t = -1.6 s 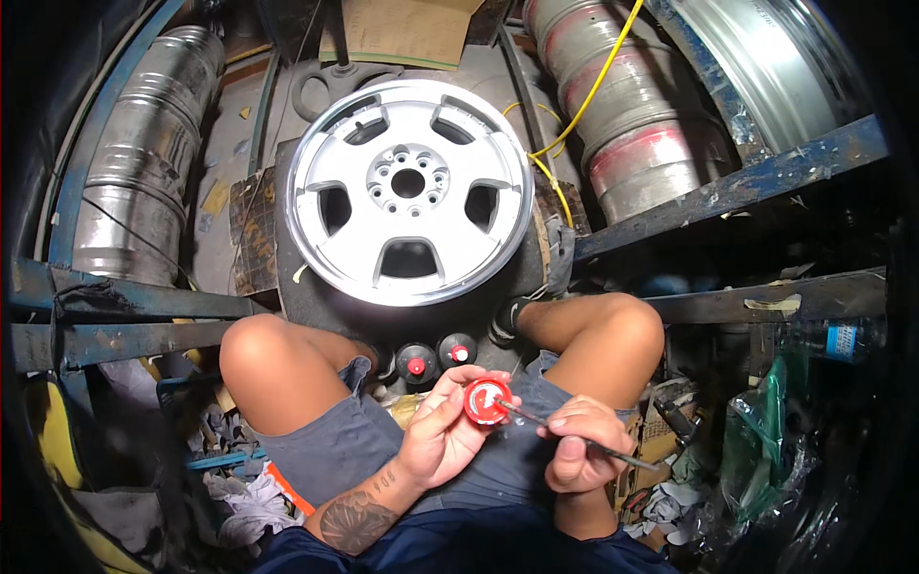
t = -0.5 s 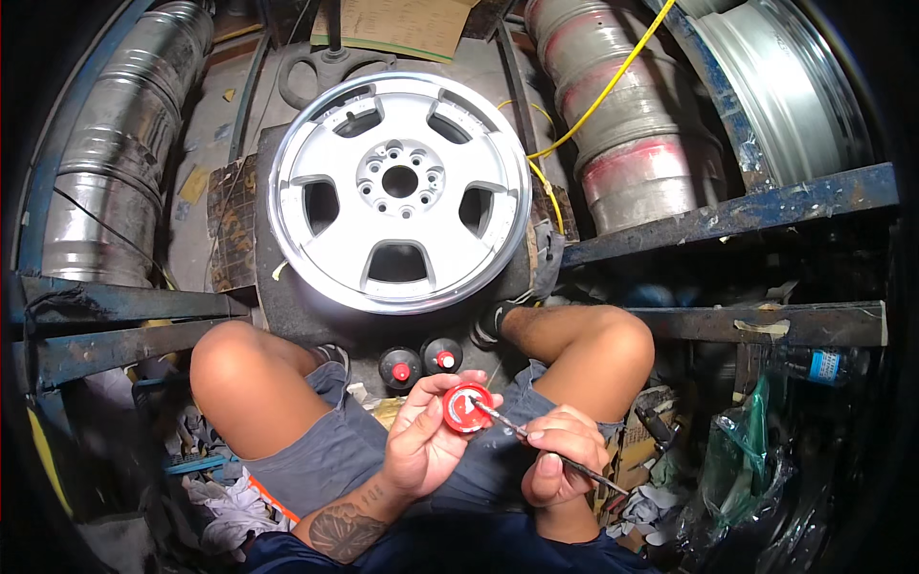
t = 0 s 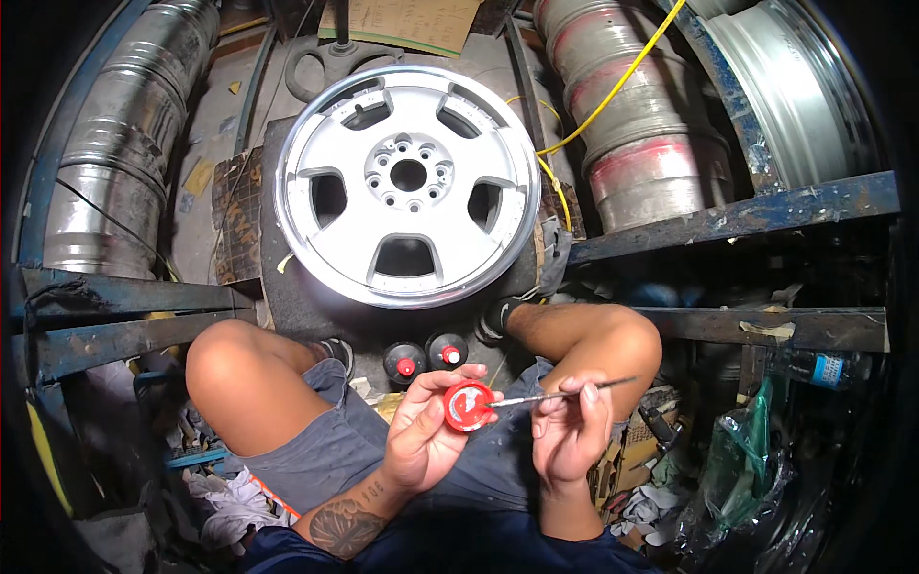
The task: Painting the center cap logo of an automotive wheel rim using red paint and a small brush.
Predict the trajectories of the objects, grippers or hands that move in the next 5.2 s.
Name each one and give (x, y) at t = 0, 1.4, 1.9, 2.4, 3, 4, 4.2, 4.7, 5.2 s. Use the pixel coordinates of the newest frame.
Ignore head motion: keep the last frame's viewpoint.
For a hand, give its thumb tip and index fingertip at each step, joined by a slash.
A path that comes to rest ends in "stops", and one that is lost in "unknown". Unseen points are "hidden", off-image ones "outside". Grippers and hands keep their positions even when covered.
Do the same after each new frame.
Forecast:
red plastic cap with paint: (468, 406) (442, 399) (448, 409) (456, 404) (543, 350) (567, 370) stops
thin paintbrush: (563, 393) (600, 449) (595, 432) (590, 399) hidden (534, 407) (540, 403) (566, 398) hidden
small bottle with orange cap: hidden (609, 395) (609, 395) (609, 395) (600, 392) (520, 378) (528, 381) (551, 388) (599, 380)
left hand: (437, 404)/(456, 378) (407, 381)/(434, 367) (419, 385)/(452, 373) (436, 378)/(474, 352) (534, 323)/(556, 301) (551, 345)/(569, 319) (554, 349)/(572, 321) (564, 346)/(576, 327) (562, 344)/(570, 334)
right hand: (595, 392)/(572, 385) (627, 441)/(614, 439) (614, 427)/(600, 428) (592, 397)/(584, 388) (592, 388)/(602, 392) (507, 386)/(517, 379) (512, 383)/(512, 382) (536, 395)/(551, 395) (585, 381)/(605, 374)

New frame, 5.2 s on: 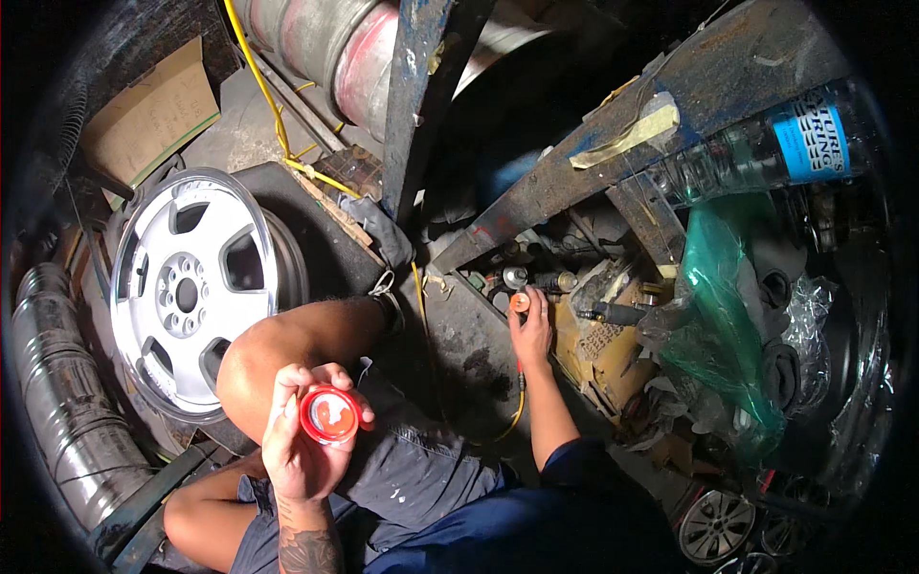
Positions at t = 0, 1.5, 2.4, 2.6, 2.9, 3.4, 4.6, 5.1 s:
red plastic cap with paint: (330, 416) (322, 422) (308, 425) (293, 445) (279, 468) (274, 470) (300, 474) (297, 470)
thin paintbrush: hidden hidden (459, 361) (456, 362) (456, 371) (450, 371) (339, 513) (308, 522)
small bottle with orange cap: (520, 304) (539, 303) stops
left hand: (282, 403)/(301, 376) (277, 409)/(296, 382) (271, 412)/(281, 386) (247, 435)/(258, 419) (245, 458)/(249, 436) (245, 458)/(252, 445) (266, 474)/(286, 444) (264, 469)/(287, 440)
right hand: (514, 310)/(531, 289) (458, 370)/(459, 361) (464, 362)/(460, 351) (455, 366)/(450, 358) (453, 352)/(451, 373) (453, 351)/(437, 374) (341, 532)/(346, 498) (293, 533)/(310, 501)

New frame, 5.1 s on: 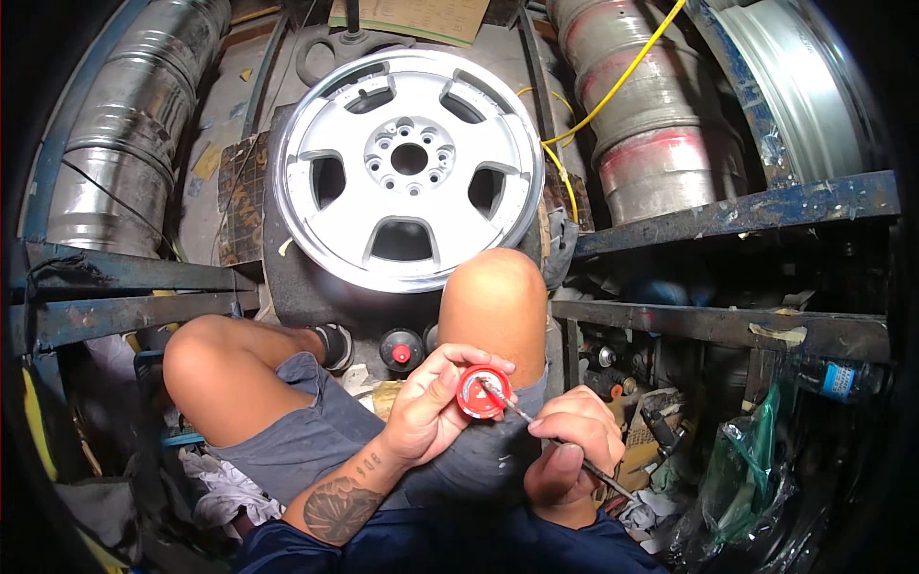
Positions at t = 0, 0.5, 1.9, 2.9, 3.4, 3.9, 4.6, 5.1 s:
red plastic cap with paint: (482, 392) (480, 391) (483, 386) (477, 443) (482, 456) (481, 425) (466, 403) (465, 401)
thin paintbrush: (560, 442) (562, 438) (549, 443) (488, 479) (488, 499) (559, 489) (537, 459) (533, 464)
left hand: (444, 371)/(483, 360) (443, 366)/(477, 356) (445, 372)/(471, 352) (410, 431)/(462, 401) (416, 435)/(468, 418) (429, 412)/(469, 384) (420, 390)/(452, 365) (420, 391)/(452, 364)
right hand: (569, 446)/(542, 426) (553, 431)/(536, 420) (550, 441)/(531, 427) (444, 560)/(489, 526) outside/(510, 538) (496, 548)/(550, 475) (530, 489)/(527, 445) (528, 506)/(517, 456)

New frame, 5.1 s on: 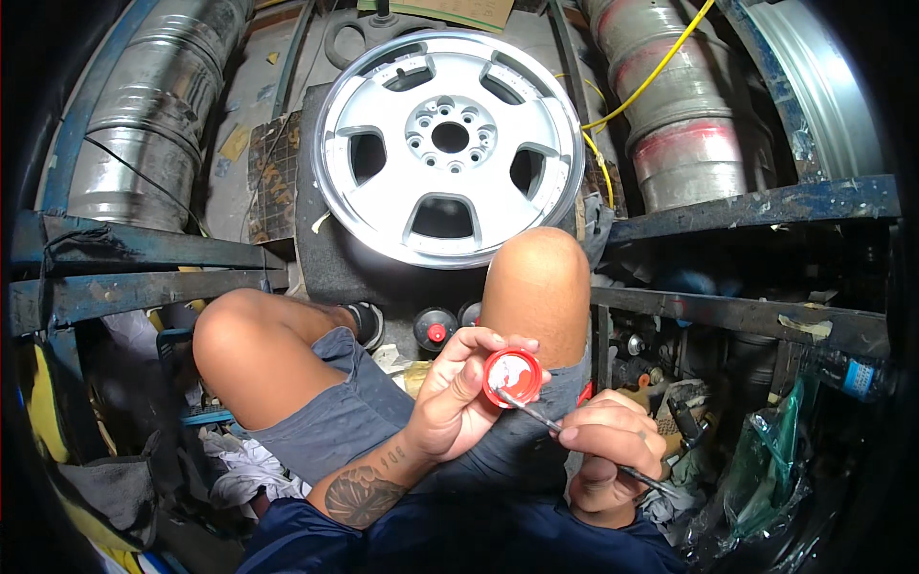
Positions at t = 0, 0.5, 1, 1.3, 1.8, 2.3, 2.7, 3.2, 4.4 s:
red plastic cap with paint: (511, 377) (508, 377) (511, 377) (511, 377) (509, 375) (512, 382) (508, 387) (503, 394) (510, 403)
thin paintbrush: (582, 441) (579, 435) (604, 429) (589, 424) (590, 417) (611, 404) (601, 427) (601, 428) (597, 435)
left hand: (467, 366)/(498, 340) (464, 366)/(493, 340) (466, 368)/(495, 339) (467, 369)/(492, 340) (463, 362)/(496, 339) (474, 376)/(497, 345) (472, 372)/(497, 350) (466, 372)/(498, 356) (492, 365)/(513, 366)
right hand: (576, 482)/(564, 433) (579, 467)/(568, 420) (612, 458)/(592, 415) (606, 456)/(583, 412) (602, 434)/(575, 402) (634, 402)/(604, 391) (615, 429)/(598, 411) (621, 438)/(596, 415) (594, 448)/(580, 424)

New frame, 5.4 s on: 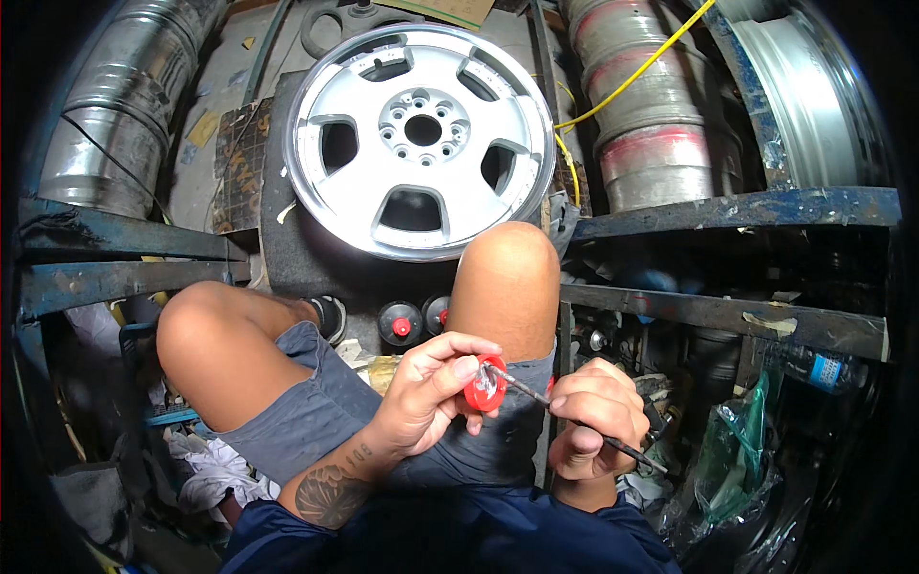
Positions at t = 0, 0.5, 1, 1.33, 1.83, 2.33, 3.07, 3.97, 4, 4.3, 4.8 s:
thin paintbrush: (574, 419) (581, 423) (576, 427) (574, 427) (579, 425) (605, 385) (605, 414) (581, 430) (579, 428) (584, 428) (605, 398)
left hand: (462, 359)/(489, 349) (467, 366)/(494, 355) (470, 367)/(494, 354) (467, 367)/(493, 358) (472, 368)/(496, 359) stops
right hand: (565, 442)/(557, 403) (570, 446)/(560, 405) (558, 456)/(555, 406) (564, 465)/(558, 410) (574, 455)/(562, 411) (649, 397)/(603, 379) (643, 428)/(601, 405) (579, 458)/(565, 416) (576, 455)/(564, 413) (585, 453)/(571, 415) (651, 421)/(604, 394)

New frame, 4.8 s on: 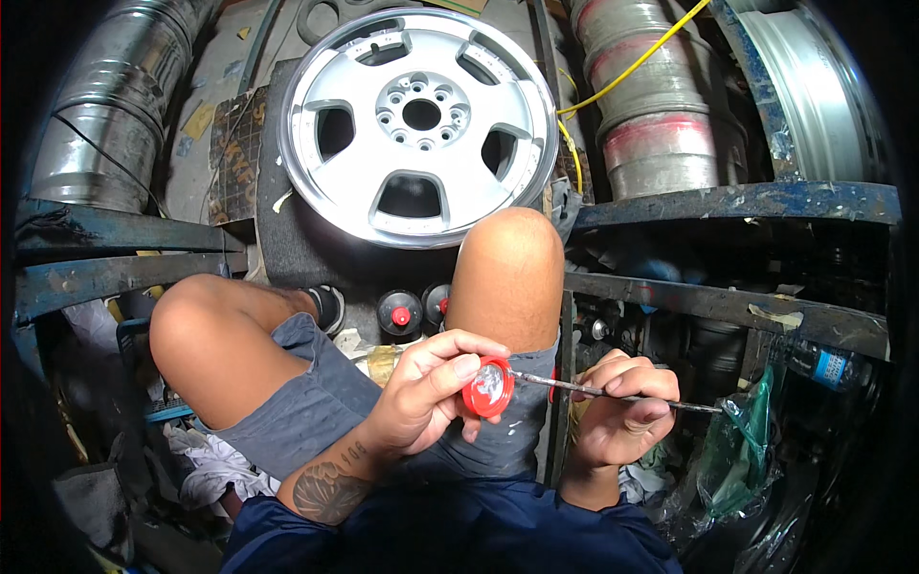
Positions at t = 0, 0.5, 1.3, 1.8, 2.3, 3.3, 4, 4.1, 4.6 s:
red plastic cap with paint: (488, 386) (487, 385) (492, 391) (484, 397) (479, 399) (469, 380) (478, 386) (474, 384) (464, 380)
thin paintbrush: (615, 393) (594, 428) (605, 407) (609, 362) (602, 354) (573, 431) (582, 409) (583, 414) (571, 429)
left hand: (467, 360)/(501, 353) (463, 355)/(499, 353) (471, 367)/(499, 357) (467, 378)/(497, 364) (457, 378)/(496, 367) (437, 351)/(476, 343) (446, 356)/(483, 349) (441, 356)/(479, 348) (432, 339)/(480, 350)
right hand: (662, 418)/(613, 388) (596, 462)/(578, 414) (626, 428)/(589, 398) (666, 351)/(617, 353) (668, 335)/(617, 341) (579, 474)/(569, 416) (595, 434)/(578, 394) (606, 457)/(579, 400) (568, 467)/(563, 404)

